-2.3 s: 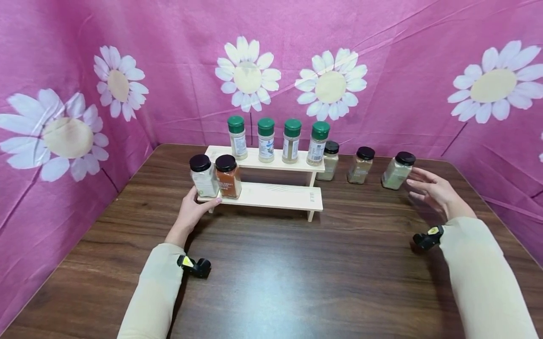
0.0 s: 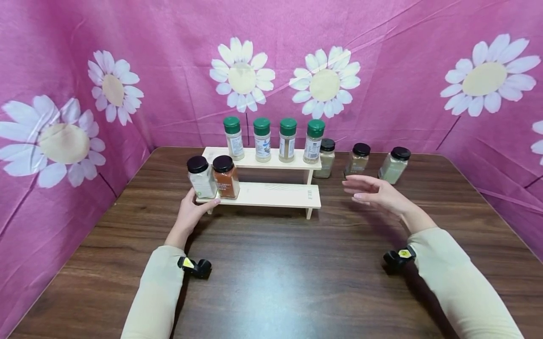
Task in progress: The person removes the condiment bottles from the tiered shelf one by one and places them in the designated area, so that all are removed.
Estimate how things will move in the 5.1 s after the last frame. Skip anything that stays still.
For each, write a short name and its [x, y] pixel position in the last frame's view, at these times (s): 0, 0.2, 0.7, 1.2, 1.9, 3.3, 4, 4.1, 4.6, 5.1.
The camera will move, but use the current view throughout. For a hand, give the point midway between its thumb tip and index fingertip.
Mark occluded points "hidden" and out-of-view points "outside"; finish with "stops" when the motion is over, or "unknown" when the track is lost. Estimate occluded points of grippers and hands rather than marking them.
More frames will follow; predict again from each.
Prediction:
black-lidded jar of red spice: [226, 178] [226, 178] [226, 178] [226, 178] [226, 178] [226, 177] [226, 178] [226, 178] [238, 180] [256, 184]
right hand: [357, 187] [349, 184] [326, 183] [301, 181] [268, 180] [232, 176] [228, 174] [229, 174] [242, 176] [261, 180]

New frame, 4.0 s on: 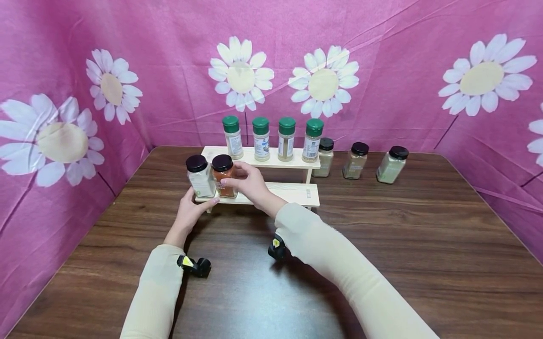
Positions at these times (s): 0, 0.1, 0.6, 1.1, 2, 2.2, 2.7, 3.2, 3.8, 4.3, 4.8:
black-lidded jar of red spice: [225, 177] [225, 177] [237, 179] [255, 183] [298, 191] [308, 194] [335, 198] [344, 198] [336, 187] [331, 178] [328, 176]
right hand: [228, 173] [228, 173] [241, 175] [260, 179] [306, 187] [316, 191] [347, 197] [356, 196] [347, 183] [341, 174] [337, 171]

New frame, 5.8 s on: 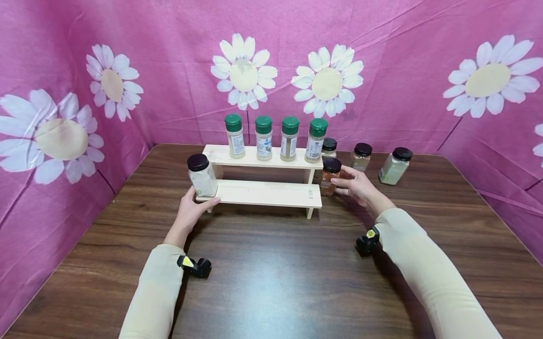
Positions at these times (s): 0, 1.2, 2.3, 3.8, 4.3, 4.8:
right hand: [340, 173] [340, 172] [364, 189] [289, 187] [253, 176] [234, 172]

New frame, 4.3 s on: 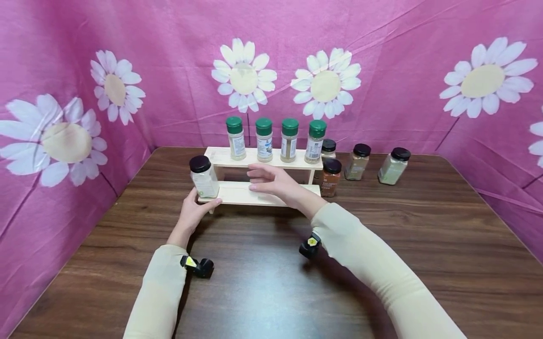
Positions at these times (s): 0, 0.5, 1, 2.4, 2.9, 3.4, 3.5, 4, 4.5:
black-lidded jar of white seasoning: [204, 177] [204, 177] [204, 177] [205, 178] [209, 175] [221, 175] [223, 176] [246, 186] [272, 185]
right hand: [254, 177] [236, 173] [221, 171] [207, 174] [212, 169] [226, 167] [228, 169] [253, 180] [280, 180]

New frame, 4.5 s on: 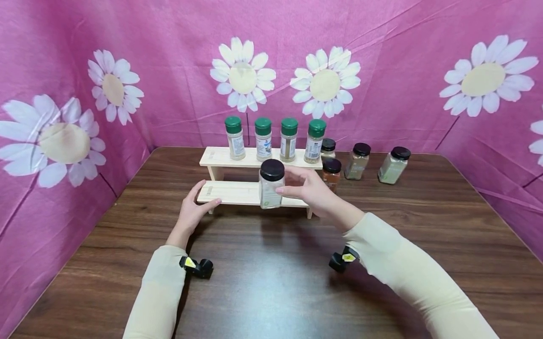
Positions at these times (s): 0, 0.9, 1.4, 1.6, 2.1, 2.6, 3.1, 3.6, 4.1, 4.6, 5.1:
black-lidded jar of white seasoning: [271, 185] [320, 192] [347, 195] [353, 194] [365, 189] [367, 184] stops
right hand: [279, 180] [330, 187] [360, 193] [368, 192] [380, 189] [382, 183] [381, 180] [378, 178] [378, 179] [379, 177] [385, 170]

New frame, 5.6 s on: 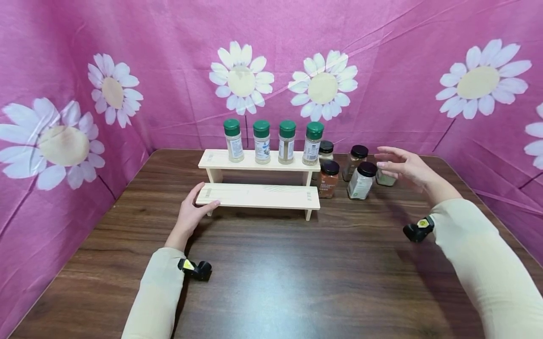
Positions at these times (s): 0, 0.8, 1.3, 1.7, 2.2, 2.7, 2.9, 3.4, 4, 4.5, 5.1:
green-capped spice shaker: [312, 144] [312, 144] [312, 144] [312, 144] [312, 144] [315, 144] [320, 142] [338, 145] [366, 150] [388, 162] [400, 176]
right hand: [385, 156] [356, 139] [334, 138] [321, 138] [315, 141] [318, 140] [324, 138] [346, 143] [375, 149] [400, 163] [413, 176]

